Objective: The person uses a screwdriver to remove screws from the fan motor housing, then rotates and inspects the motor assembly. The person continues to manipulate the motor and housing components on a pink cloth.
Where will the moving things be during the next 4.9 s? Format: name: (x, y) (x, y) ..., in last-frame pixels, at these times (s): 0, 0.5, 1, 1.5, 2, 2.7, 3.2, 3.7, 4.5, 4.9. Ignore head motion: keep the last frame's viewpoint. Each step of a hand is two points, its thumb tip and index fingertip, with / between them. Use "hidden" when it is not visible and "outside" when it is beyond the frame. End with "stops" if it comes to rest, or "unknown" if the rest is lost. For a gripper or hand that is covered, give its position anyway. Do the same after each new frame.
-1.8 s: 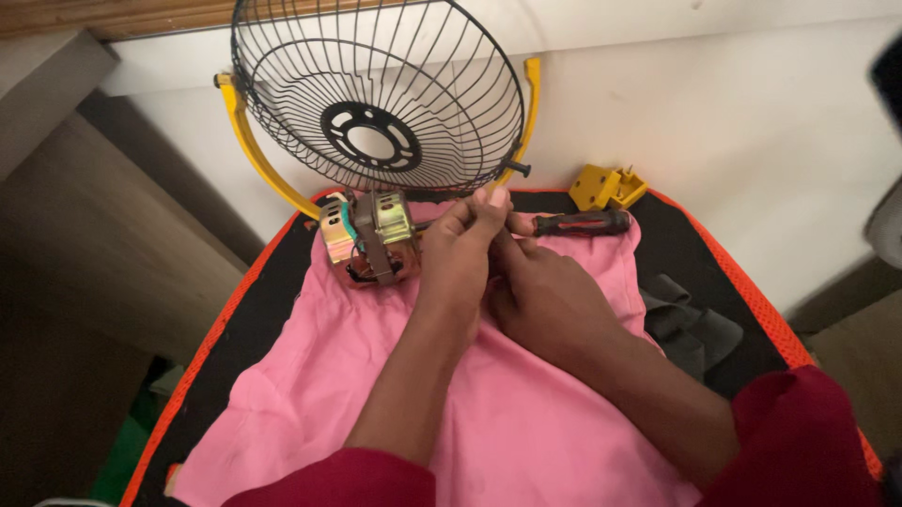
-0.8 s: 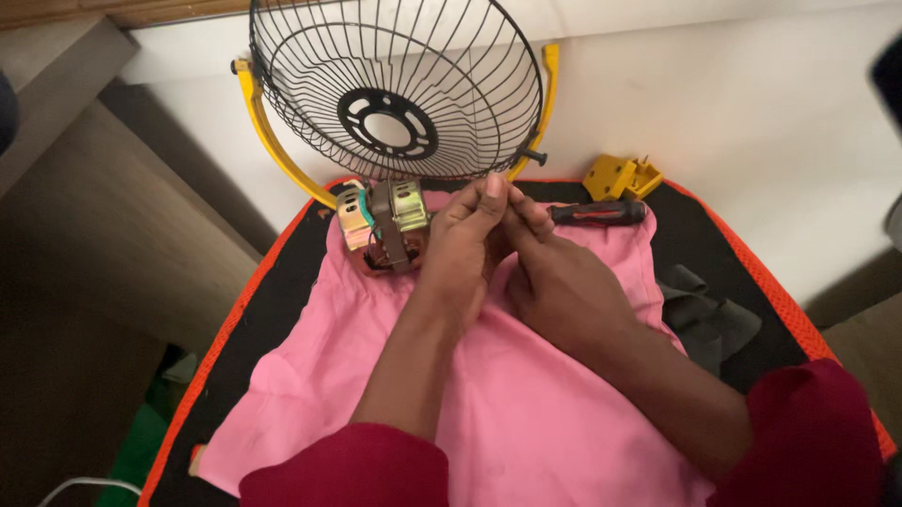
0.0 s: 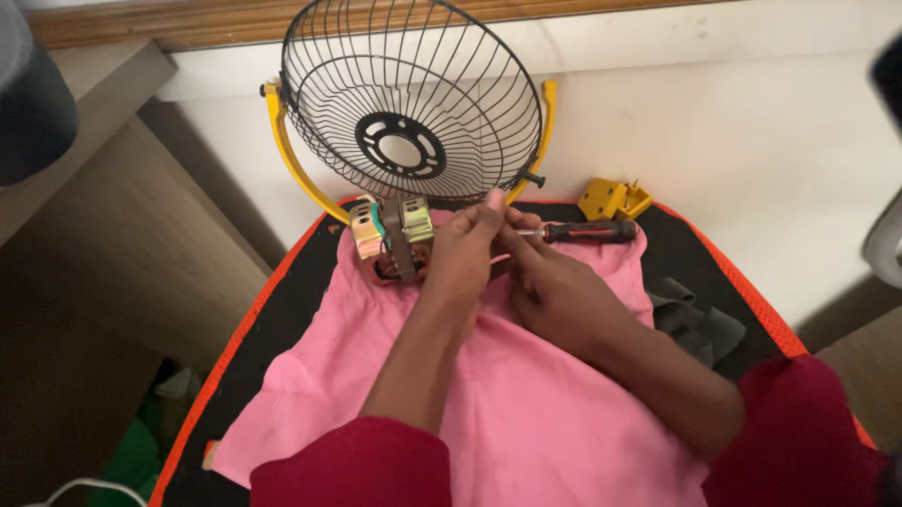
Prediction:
red and black screwdriver: (564, 232) (559, 236) (572, 224) (630, 181) (627, 189) (500, 263) stops
metal fan motor: (393, 238) (393, 238) (405, 224) (400, 221) (396, 220) (408, 222) (405, 227) (415, 220) stops
left hand: (491, 191)/(515, 218) (493, 182)/(512, 196) (381, 181)/(390, 202) (440, 202)/(388, 193) (430, 206)/(386, 194) (430, 204)/(388, 198) (433, 208)/(391, 198) stops
right hand: (521, 291)/(499, 218) (609, 247)/(606, 214) (598, 251)/(621, 222) (657, 164)/(655, 171) (684, 177)/(665, 185) (526, 219)/(519, 203) (525, 219)/(523, 211) (558, 208)/(560, 206) (562, 212)/(568, 214) (561, 215)/(565, 213)

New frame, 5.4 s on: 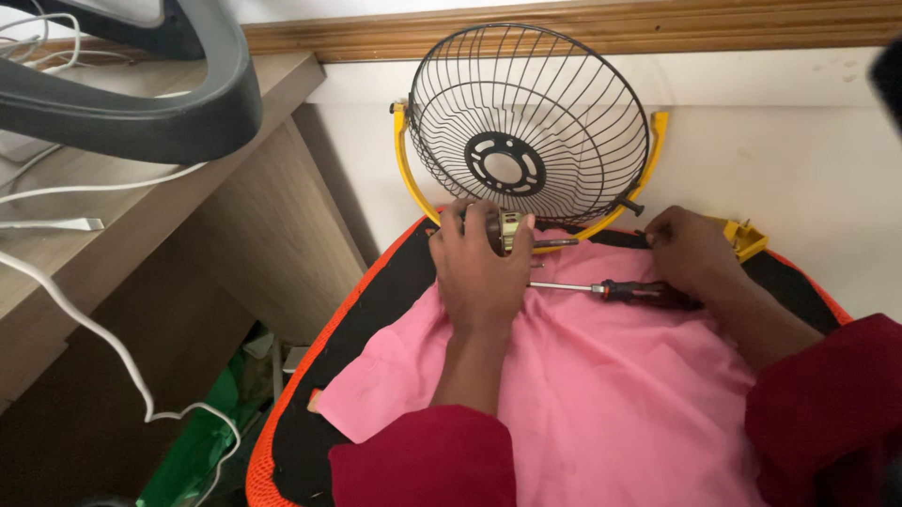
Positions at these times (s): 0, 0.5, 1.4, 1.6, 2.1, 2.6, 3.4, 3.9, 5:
red and black screwdriver: (617, 290) (617, 290) (617, 290) (617, 290) (617, 290) (617, 290) (702, 231) (693, 248) (673, 247)
left hand: (531, 225)/(491, 206) (532, 224)/(491, 207) (529, 224)/(493, 209) (528, 225)/(492, 209) (527, 221)/(493, 209) (528, 220)/(495, 209) (527, 217)/(467, 202) stops
right hand: (656, 235)/(655, 232) (655, 237)/(658, 234) (614, 281)/(607, 271) (674, 247)/(663, 230) (787, 240)/(764, 226) (685, 242)/(688, 229) (702, 208)/(713, 196) (730, 224)/(733, 226) (704, 228)/(694, 228)

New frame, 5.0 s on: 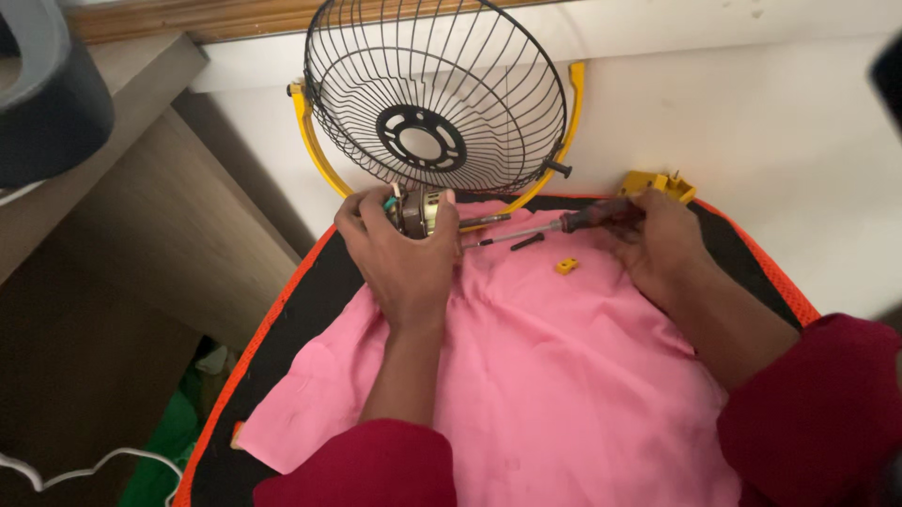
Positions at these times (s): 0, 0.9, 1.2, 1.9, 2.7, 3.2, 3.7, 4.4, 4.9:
right hand: (635, 188)/(627, 189) (633, 189)/(620, 199) (621, 194)/(623, 195) (648, 187)/(631, 192) (639, 189)/(636, 179) (623, 198)/(633, 185) (627, 191)/(648, 180) (637, 194)/(653, 180) (654, 191)/(649, 180)

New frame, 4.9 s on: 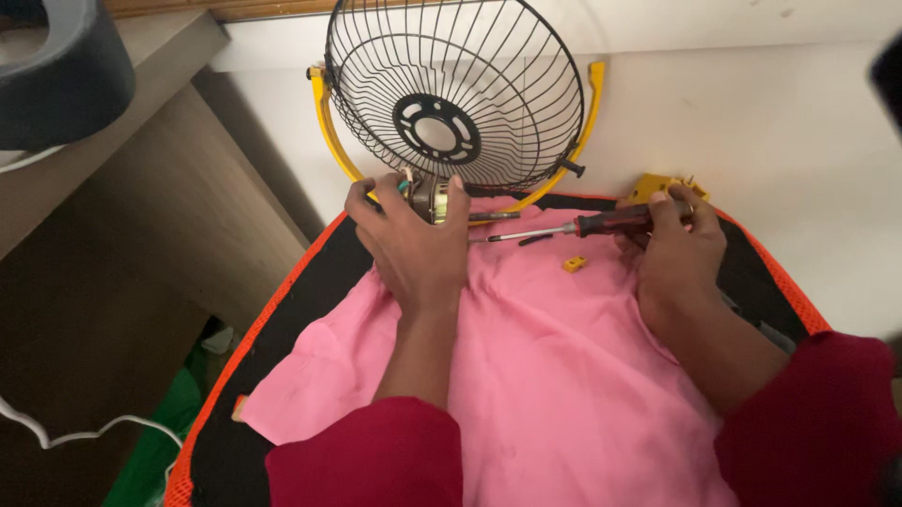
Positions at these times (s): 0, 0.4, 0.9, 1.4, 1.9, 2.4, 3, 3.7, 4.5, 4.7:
right hand: (667, 193)/(662, 182) (652, 197)/(651, 196) (658, 196)/(661, 212) (650, 190)/(653, 212) (640, 194)/(648, 200) (659, 198)/(649, 219) (658, 192)/(651, 216) (653, 197)/(649, 219) (651, 208)/(627, 224) (647, 198)/(628, 224)

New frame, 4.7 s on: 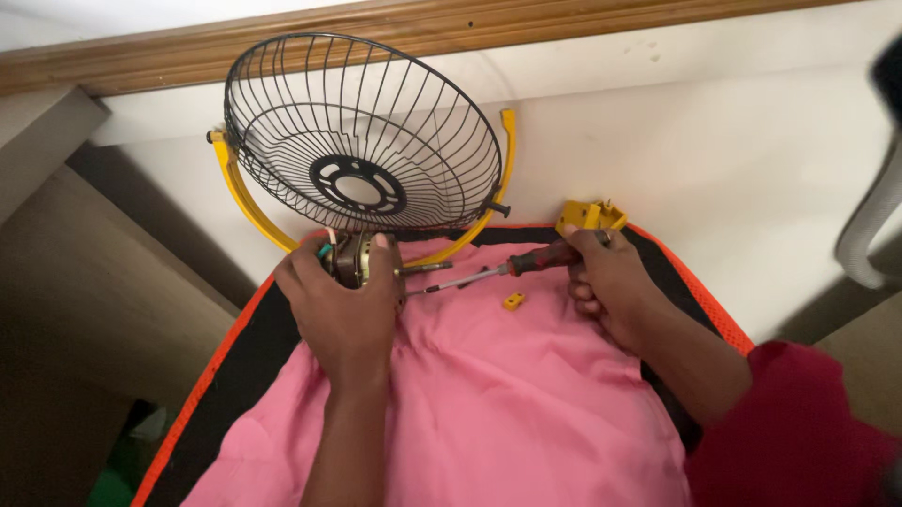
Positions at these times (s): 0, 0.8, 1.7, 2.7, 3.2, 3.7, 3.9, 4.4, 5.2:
right hand: (570, 228)/(557, 254) (583, 230)/(564, 250) (578, 238)/(570, 264) (578, 234)/(567, 258) (572, 231)/(564, 253) (574, 239)/(555, 256) (567, 233)/(540, 265) (570, 241)/(553, 262) (570, 235)/(560, 258)

